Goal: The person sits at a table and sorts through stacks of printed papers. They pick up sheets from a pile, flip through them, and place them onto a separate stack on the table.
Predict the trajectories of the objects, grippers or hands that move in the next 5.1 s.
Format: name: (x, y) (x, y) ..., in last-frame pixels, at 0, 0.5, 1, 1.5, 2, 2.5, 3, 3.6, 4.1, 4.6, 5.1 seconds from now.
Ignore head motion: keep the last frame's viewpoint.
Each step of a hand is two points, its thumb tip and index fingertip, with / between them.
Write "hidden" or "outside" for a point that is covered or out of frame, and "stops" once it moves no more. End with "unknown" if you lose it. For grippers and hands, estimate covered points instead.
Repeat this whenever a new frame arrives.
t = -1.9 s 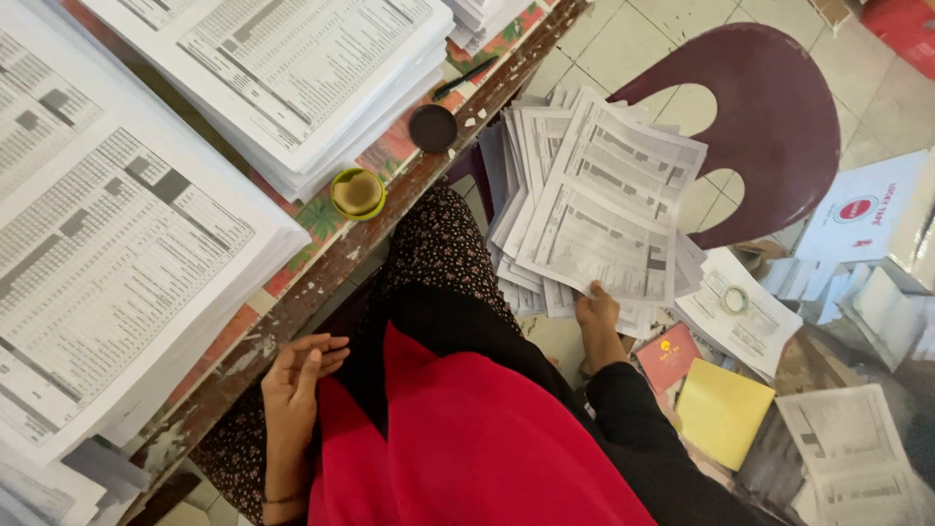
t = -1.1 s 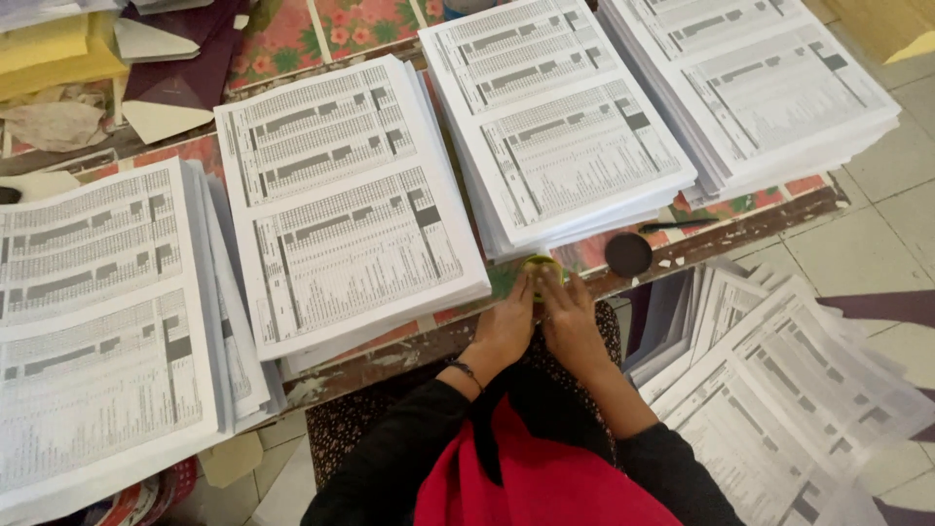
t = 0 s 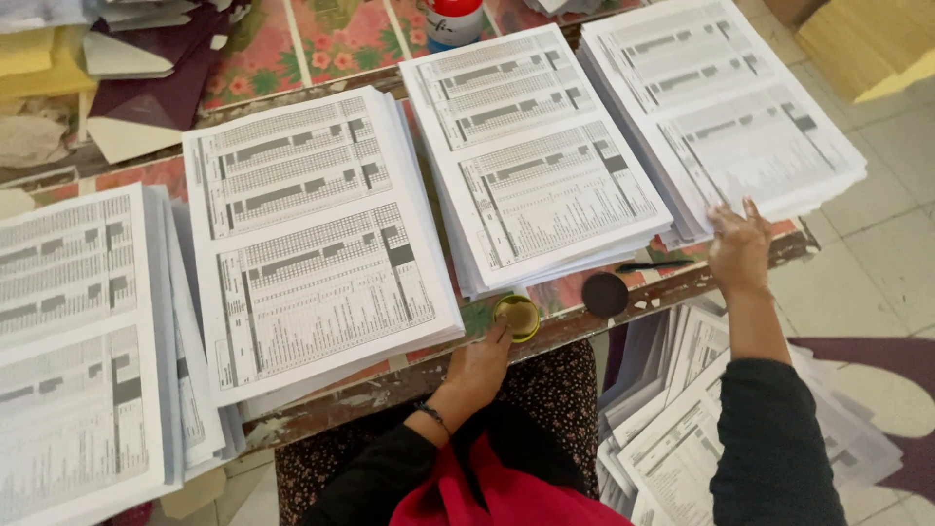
set of printed sheets: (723, 105) (622, 135) (475, 180) (232, 296) (243, 314) (272, 299) (346, 225) (258, 283) (309, 339) (332, 366) (316, 343)
left hand: (497, 358)/(512, 325) (501, 311)/(504, 274) (395, 362)/(358, 294) (263, 395)/(260, 390) (170, 510)/(112, 473) (128, 501)/(118, 504) (28, 513)/(20, 501) (467, 433)/(429, 384) (243, 428)/(286, 415) (302, 448)/(303, 426) (262, 411)/(257, 372)
right hand: (727, 238)/(708, 207) (599, 233)/(583, 221) (561, 194)/(570, 164) (322, 383)/(315, 366) (330, 346)/(343, 348) (337, 389)/(336, 387) (449, 225)/(466, 225) (371, 272)/(383, 267) (340, 488)/(353, 468) (487, 336)/(513, 317) (453, 369)/(448, 332)

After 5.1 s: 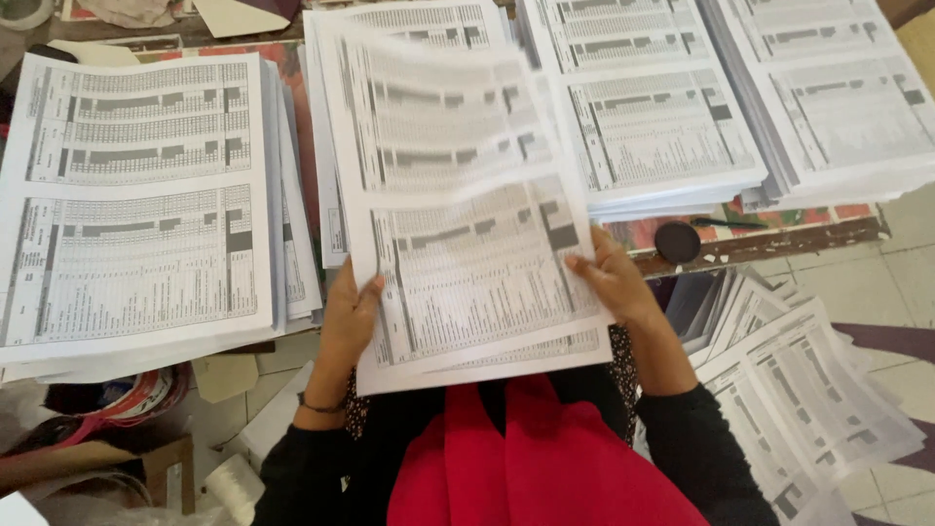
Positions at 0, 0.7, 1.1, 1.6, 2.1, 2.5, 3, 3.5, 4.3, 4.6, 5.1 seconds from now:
set of printed sheets: (467, 205) (460, 75) (463, 61) (476, 120) (536, 187) (770, 298) (781, 417) (787, 373) stops
set of printed sheets: hidden hidden hidden hidden hidden hidden hidden hidden (865, 77) (852, 83) (836, 73)
left hand: (380, 274)/(373, 241) (329, 125)/(281, 83) (339, 116)/(330, 99) (401, 208)/(395, 202) (451, 277)/(441, 248) (637, 327)/(661, 304) (571, 303)/(584, 301) (593, 287)/(595, 258) (559, 289)/(579, 256) (607, 253)/(608, 228) (585, 222)/(593, 195)
right hand: (560, 268)/(556, 237) (543, 122)/(559, 99) (551, 127)/(548, 128) (568, 217)/(563, 209) (600, 307)/(595, 279) (775, 418)/(777, 407) (762, 506)/(788, 515) (689, 327)/(724, 305) (778, 189)/(802, 141) (804, 194)/(797, 193) (829, 146)/(837, 110)

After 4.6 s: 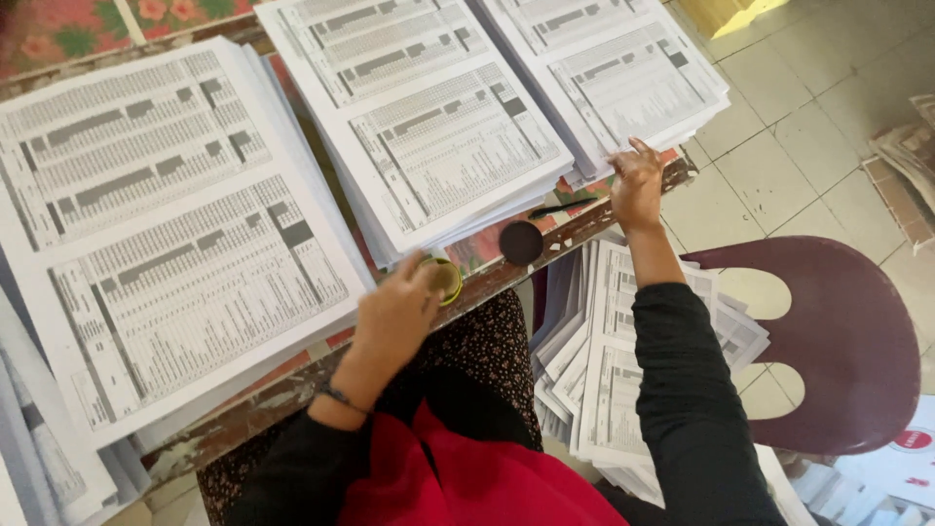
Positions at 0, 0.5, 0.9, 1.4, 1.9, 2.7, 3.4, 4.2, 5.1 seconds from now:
set of printed sheets: (614, 51) (587, 56) (458, 126) (303, 178) (161, 286) (116, 295) (93, 412) (190, 426) outside
left hand: (441, 299)/(435, 270) (415, 266)/(411, 238) (414, 252)/(417, 237) (206, 427)/(199, 407) outside (347, 410)/(341, 381) (163, 461)/(141, 448) (129, 473)/(134, 448) outside
right hand: (611, 163)/(605, 165) (606, 128)/(599, 95) (437, 243)/(426, 223) (322, 254)/(288, 246) (262, 290)/(283, 290) (223, 355)/(213, 358) outside (342, 374)/(337, 345) (236, 243)/(230, 212)

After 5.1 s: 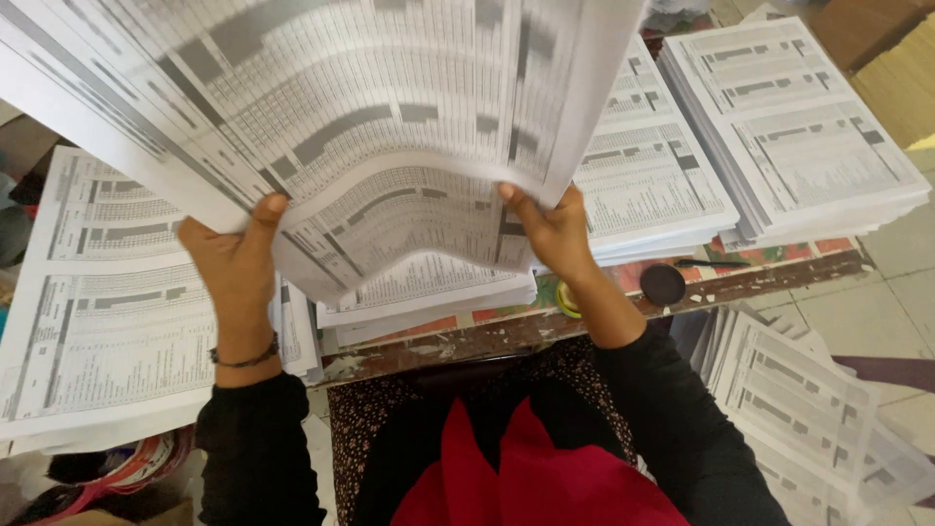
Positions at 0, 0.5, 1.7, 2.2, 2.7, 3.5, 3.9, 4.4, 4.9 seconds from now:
set of printed sheets: (380, 124) (408, 115) (530, 242) (875, 423) (795, 474) (797, 415) stops
set of printed sheets: hidden hidden hidden hidden hidden (806, 112) (806, 112) (803, 112) (686, 142)
left hand: (287, 192)/(241, 157) (340, 215)/(324, 194) (452, 354)/(431, 316) (496, 352)/(504, 349) (493, 360)/(504, 356) (561, 334)/(572, 304) (560, 335)/(571, 317) (591, 304)/(593, 274) (581, 262)/(586, 252)
right hand: (502, 189)/(504, 168) (505, 203)/(505, 206) (559, 350)/(557, 332) (789, 519)/(795, 514) (715, 524)/outside (590, 331)/(578, 303) (640, 279)/(633, 260) (791, 224)/(778, 215) (619, 256)/(618, 231)

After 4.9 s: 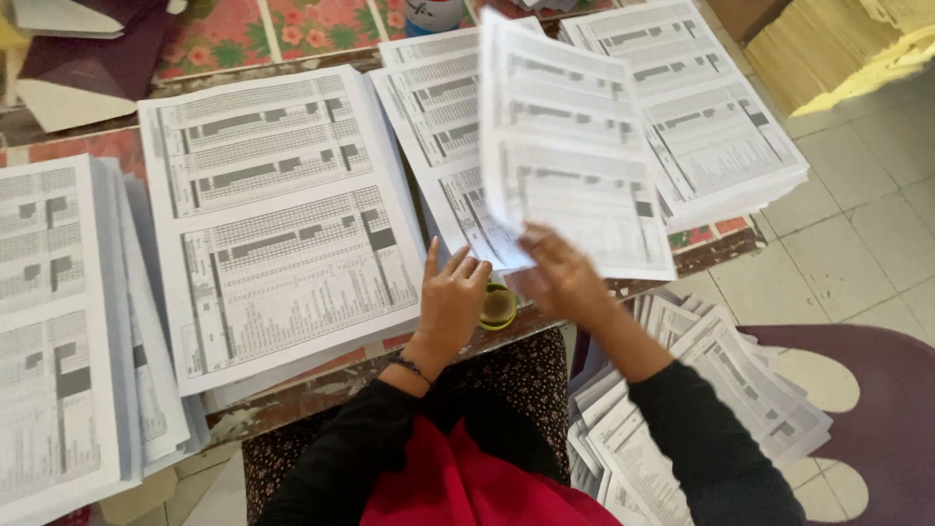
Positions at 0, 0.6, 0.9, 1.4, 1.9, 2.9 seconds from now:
set of printed sheets: (570, 153) (373, 190) (280, 264) (332, 188) (204, 212) (288, 257)
printed sheet: (51, 329) (51, 329) (51, 329) (10, 323) (337, 320) (381, 303)
left hand: (485, 279)/(489, 269) (268, 389)/(272, 373) (233, 390)/(178, 373) (33, 500)/(27, 490) (419, 381)/(419, 366) (223, 442)/(239, 443)
right hand: (523, 269)/(519, 244) (421, 265)/(384, 241) (322, 346)/(317, 341) (411, 183)/(427, 183) (310, 320)/(299, 288) (389, 325)/(392, 330)

